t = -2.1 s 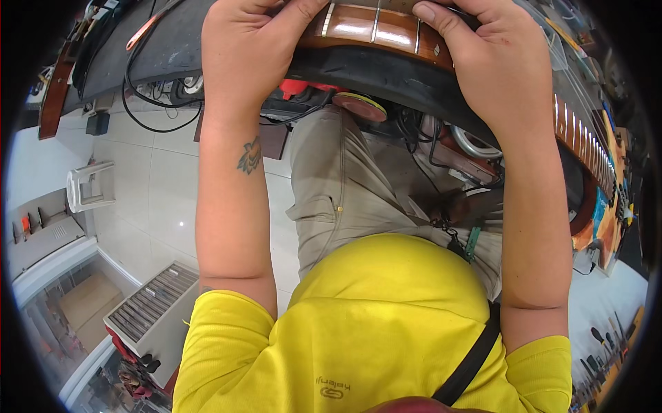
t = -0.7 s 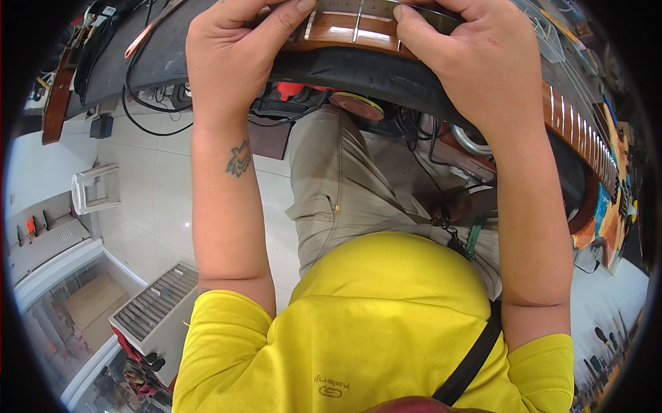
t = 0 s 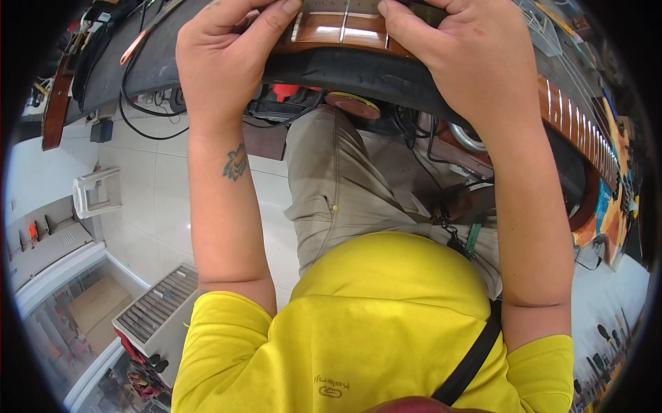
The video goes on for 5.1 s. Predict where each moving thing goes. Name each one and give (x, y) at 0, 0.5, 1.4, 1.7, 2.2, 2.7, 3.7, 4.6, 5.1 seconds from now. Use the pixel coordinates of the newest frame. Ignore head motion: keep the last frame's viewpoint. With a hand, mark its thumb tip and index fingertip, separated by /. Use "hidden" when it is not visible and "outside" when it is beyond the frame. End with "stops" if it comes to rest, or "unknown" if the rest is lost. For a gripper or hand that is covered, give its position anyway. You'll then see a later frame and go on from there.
flat steel blade file: (350, 5) (345, 5) (353, 7) (354, 6) (359, 15) (361, 22) (363, 22) (361, 31) outside
left hand: (297, 1)/outside (287, 3)/outside (299, 3)/outside (289, 7)/outside (290, 17)/(294, 5) (291, 23)/(294, 10) (293, 25)/(298, 13) (289, 31)/(291, 18) outside
right hand: (397, 10)/(405, 1) (394, 10)/(399, 2) (395, 10)/(402, 4) (394, 8)/(405, 3) (389, 15)/(401, 8) (387, 27)/(398, 20) (393, 33)/(407, 24) (389, 42)/(400, 33) outside

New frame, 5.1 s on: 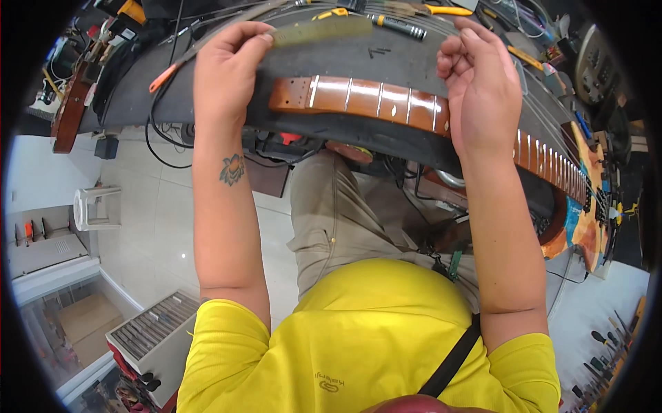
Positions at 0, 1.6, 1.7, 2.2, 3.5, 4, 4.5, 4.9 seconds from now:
flat steel blade file: (319, 30) (322, 46) stops
orange-handled file: hidden (506, 11) (501, 17) (364, 101) (350, 100) (349, 101) (361, 103) (351, 101)
left hand: (265, 32)/(270, 24) (345, 120)/(334, 77) (343, 120)/(334, 77) (329, 126)/(329, 80) (331, 130)/(328, 81) (329, 129)/(328, 81) stops
right hand: (469, 32)/(455, 18) (518, 46)/(518, 33) (513, 52)/(511, 35) (419, 114)/(357, 83) (413, 120)/(359, 93) (414, 118)/(355, 90) (421, 121)/(356, 90) (412, 121)/(364, 95)

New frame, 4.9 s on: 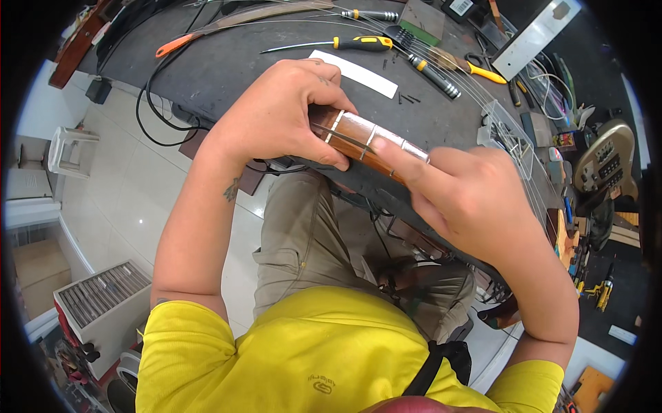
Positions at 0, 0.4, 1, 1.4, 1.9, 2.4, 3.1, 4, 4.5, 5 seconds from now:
orange-handled file: (371, 151) (358, 143) (359, 143) (366, 151) (446, 145) (462, 137) (457, 132) stops
blue-handled file: outside outside outside outside outside outside outside (464, 58) (493, 107) (424, 145)
right hand: (420, 184)/(385, 146) (417, 181)/(376, 141) (415, 183)/(382, 144) (418, 184)/(386, 149) (457, 169)/(447, 133) (483, 148)/(493, 149) outside (476, 94)/(471, 94) (502, 131)/(486, 124) (462, 180)/(461, 155)

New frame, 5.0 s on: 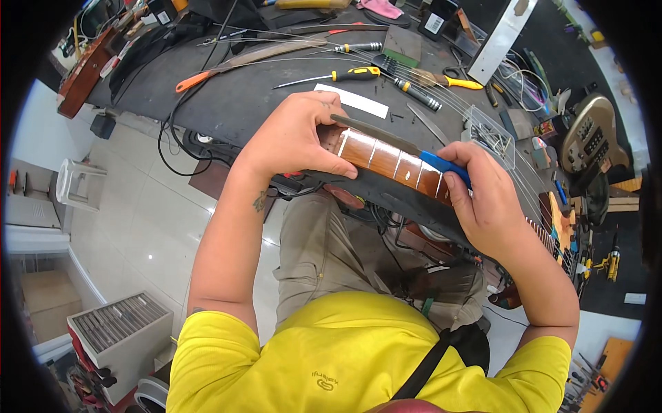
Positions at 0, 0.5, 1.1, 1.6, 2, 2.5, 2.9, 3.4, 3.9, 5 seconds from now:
blue-handled file: (412, 150) (407, 158) (400, 162) (406, 167) (402, 164) (408, 171) (395, 162) (408, 172) (401, 170) (383, 162)
right hand: (451, 177)/(446, 156) (450, 182)/(446, 164) (439, 184)/(423, 163) (439, 189)/(417, 169) (438, 189)/(416, 167) (440, 194)/(419, 171) (436, 186)/(410, 165) (441, 194)/(416, 170) (438, 192)/(413, 169) (430, 190)/(404, 167)

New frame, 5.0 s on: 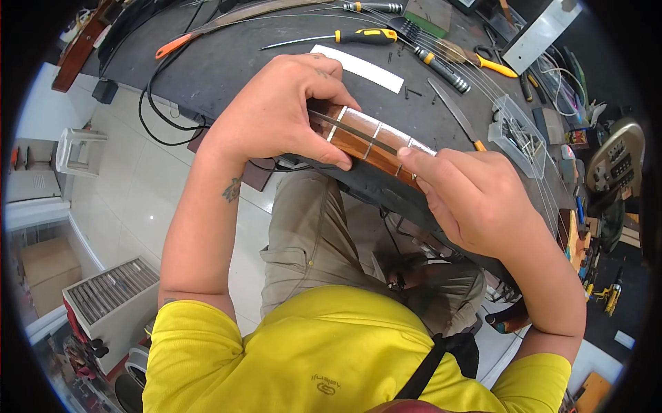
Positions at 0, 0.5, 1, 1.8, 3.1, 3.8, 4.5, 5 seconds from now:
blue-handled file: (390, 150) (415, 163) (385, 147) (531, 192) (477, 131) stops
black guitar headpiece with strings: (404, 28) (404, 28) (404, 28) (404, 28) (404, 28) (396, 9) (309, 106) (321, 102)
left hand: (335, 165)/(349, 109) (341, 166)/(354, 108) (338, 166)/(352, 108) (345, 173)/(360, 109) (359, 58)/(368, 36) (387, 18)/(405, 1) (286, 111)/(324, 80) (299, 104)/(331, 80)
right hand: (445, 190)/(416, 159) (451, 195)/(430, 164) (438, 185)/(411, 155) (539, 227)/(546, 199) (547, 295)/(541, 303) (548, 291)/(545, 293) (500, 277)/(510, 276) (361, 158)/(351, 134)

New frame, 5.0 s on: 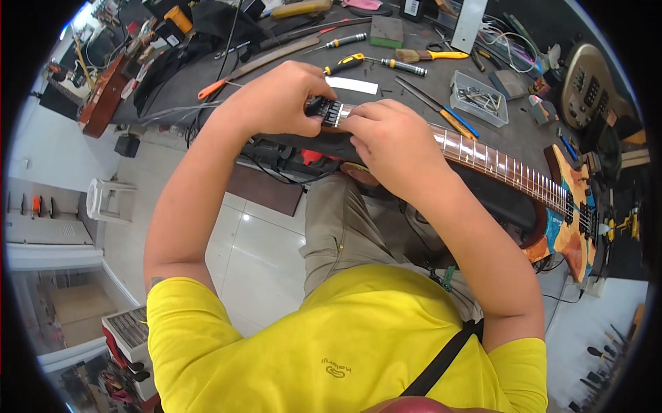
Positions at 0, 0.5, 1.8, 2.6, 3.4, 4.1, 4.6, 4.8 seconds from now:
black guitar headpiece with strings: (325, 110) (330, 113) (329, 114) (326, 114) (326, 115) (328, 115) (326, 102) (332, 75)
left hand: (311, 115)/(328, 96) (318, 123)/(330, 95) (317, 128)/(321, 106) (318, 128)/(325, 104) (316, 129)/(320, 106) (314, 130)/(316, 109) (311, 111)/(327, 85) (324, 87)/(338, 61)
right hand: (359, 140)/(348, 124) (365, 149)/(354, 124) (365, 143)/(349, 124) (376, 138)/(376, 129) (369, 134)/(353, 115) (366, 136)/(352, 118) (367, 131)/(353, 100) (367, 132)/(358, 94)

